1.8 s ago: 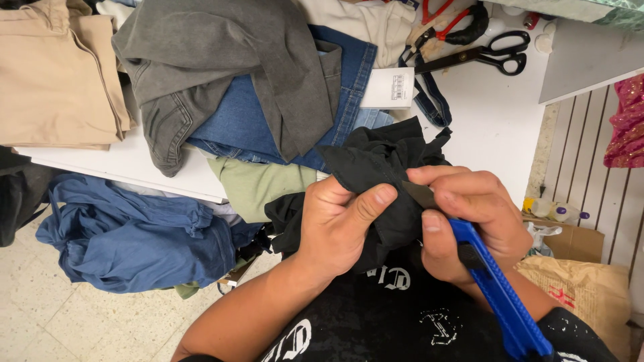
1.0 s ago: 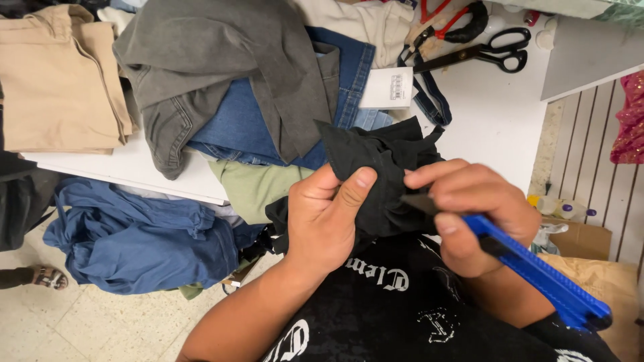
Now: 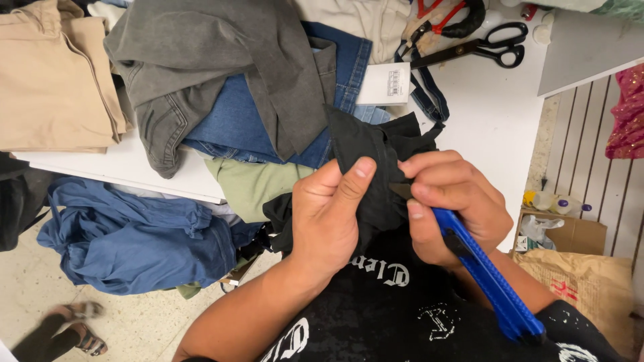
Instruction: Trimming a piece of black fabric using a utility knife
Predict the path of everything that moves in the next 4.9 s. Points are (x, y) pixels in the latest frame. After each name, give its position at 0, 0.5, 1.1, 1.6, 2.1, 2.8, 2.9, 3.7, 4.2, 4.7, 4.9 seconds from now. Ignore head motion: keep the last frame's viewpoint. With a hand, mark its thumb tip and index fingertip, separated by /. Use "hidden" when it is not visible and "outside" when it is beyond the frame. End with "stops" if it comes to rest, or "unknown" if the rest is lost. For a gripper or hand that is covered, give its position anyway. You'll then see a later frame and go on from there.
black fabric garment: (382, 179) (385, 179) (377, 177) (370, 177) (366, 186) (364, 183) (363, 183) (358, 181) (357, 180) (357, 181) (355, 185)
blue utility knife: (475, 263) (488, 260) (468, 262) (464, 215) (457, 220) (451, 223) (446, 221) (441, 221) (431, 223) (436, 221) (427, 223)
left hand: (370, 165)/(379, 188) (374, 162)/(370, 196) (356, 145)/(340, 188) (356, 156)/(341, 131) (365, 183)/(349, 190) (365, 186)/(346, 176) (365, 187)/(348, 179) (348, 182)/(342, 179) (345, 183)/(337, 187) (346, 184)/(340, 185) (340, 186)/(338, 186)
right hand: (418, 201)/(422, 192) (421, 206)/(419, 201) (406, 202)/(404, 199) (387, 171)/(411, 160) (372, 177)/(394, 176) (376, 182)/(394, 175) (375, 176)/(397, 169) (363, 179)/(390, 163) (360, 180)/(385, 165) (361, 181)/(382, 169) (361, 181)/(380, 171)

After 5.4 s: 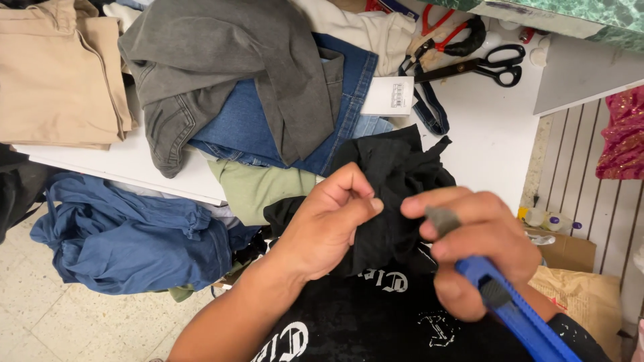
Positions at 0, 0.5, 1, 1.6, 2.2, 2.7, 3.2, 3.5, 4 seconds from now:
black fabric garment: (387, 196) (400, 194) (403, 189) (403, 188) (412, 189) (377, 188) (380, 191) (383, 189) (370, 184)
blue utility knife: (498, 297) (485, 283) (483, 276) (474, 278) (525, 254) (495, 225) (517, 238) (509, 242) (471, 219)
left hand: (377, 201)/(362, 204) (400, 190)/(384, 200) (414, 199)/(396, 207) (407, 196)/(392, 206) (403, 195)/(407, 192) (387, 212)/(393, 179) (385, 224)/(410, 178) (385, 233)/(414, 187) (370, 197)/(363, 171)
right hand: (435, 266)/(430, 244) (436, 225)/(464, 210) (439, 229)/(461, 219) (430, 227)/(442, 223) (452, 201)/(459, 189) (420, 208)/(415, 191) (422, 216)/(414, 206) (421, 225)/(414, 217) (383, 194)/(408, 186)

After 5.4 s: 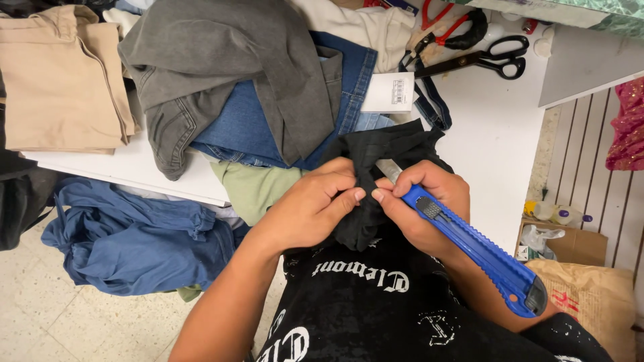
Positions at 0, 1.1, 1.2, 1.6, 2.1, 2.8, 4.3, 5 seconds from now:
black fabric garment: (366, 185) (393, 193) (395, 192) (391, 187) (395, 188) (386, 185) (376, 180) (380, 175)
blue utility knife: (465, 236) (502, 290) (492, 283) (487, 274) (518, 266) (497, 260) (464, 217) (476, 263)
left hand: (359, 191)/(351, 205) (384, 195)/(379, 225) (389, 194)/(392, 221) (390, 193)/(398, 215) (388, 195)/(348, 221) (372, 198)/(326, 215) (358, 187)/(362, 211) (370, 197)/(357, 221)
right hand: (378, 186)/(397, 193) (456, 246)/(472, 224) (445, 247)/(474, 225) (426, 226)/(447, 215) (443, 215)/(453, 211) (425, 216)/(427, 216) (404, 159)/(423, 166) (416, 219)/(432, 204)

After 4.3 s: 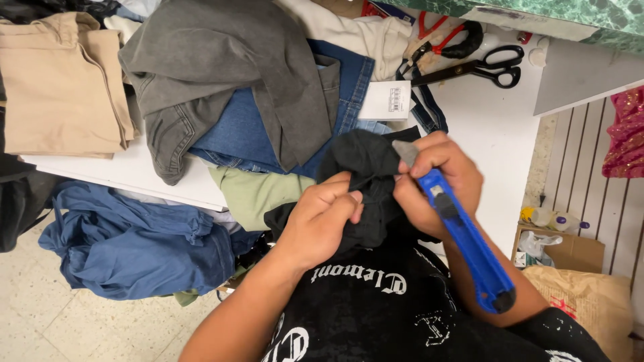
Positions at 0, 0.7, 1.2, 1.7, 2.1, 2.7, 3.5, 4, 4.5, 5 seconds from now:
black fabric garment: (372, 189) (375, 186) (377, 187) (382, 190) (383, 195) (376, 190) (391, 171) (414, 202) (386, 206) (389, 199)
blue utility knife: (459, 227) (469, 275) (458, 280) (463, 277) (488, 279) (464, 283) (513, 211) (557, 220) (513, 212) (503, 213)
left hand: (355, 196)/(358, 220) (365, 208)/(353, 231) (360, 221)/(334, 238) (368, 229)/(355, 247) (360, 232)/(349, 250) (356, 230)/(348, 247) (333, 186)/(331, 174) (348, 243)/(356, 239) (370, 200)/(375, 200) (370, 192)/(351, 180)
right hand: (400, 169)/(418, 176) (410, 230)/(426, 216) (404, 226)/(415, 224) (409, 230)/(428, 223) (431, 234)/(441, 224) (408, 227)/(409, 229) (449, 138)/(474, 148) (488, 135)/(507, 143) (426, 161)/(448, 162) (418, 161)/(441, 160)

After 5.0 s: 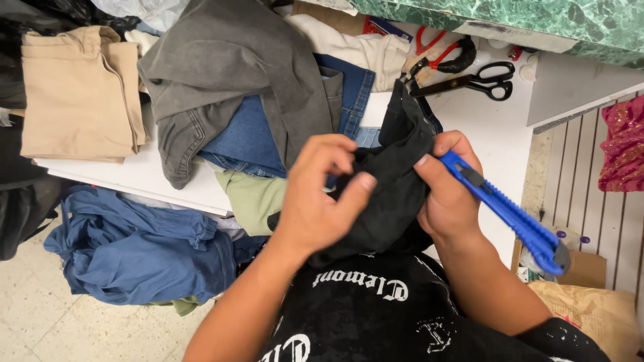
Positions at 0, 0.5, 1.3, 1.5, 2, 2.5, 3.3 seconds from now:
black fabric garment: (387, 191) (382, 191) (374, 180) stops
blue utility knife: (495, 204) (468, 227) (484, 266) (458, 260) (465, 259) (453, 254) (457, 270)
left hand: (370, 182)/(352, 172) (374, 168)/(369, 197) (362, 170)/(362, 193) (369, 180)/(373, 197) (374, 188)/(375, 208) (371, 193)/(369, 215) (354, 201)/(352, 218)
right hand: (414, 157)/(436, 157) (394, 170)/(426, 174) (431, 217)/(412, 201) (413, 214)/(431, 199) (414, 208)/(434, 200) (411, 203)/(421, 203) (411, 221)/(419, 219)

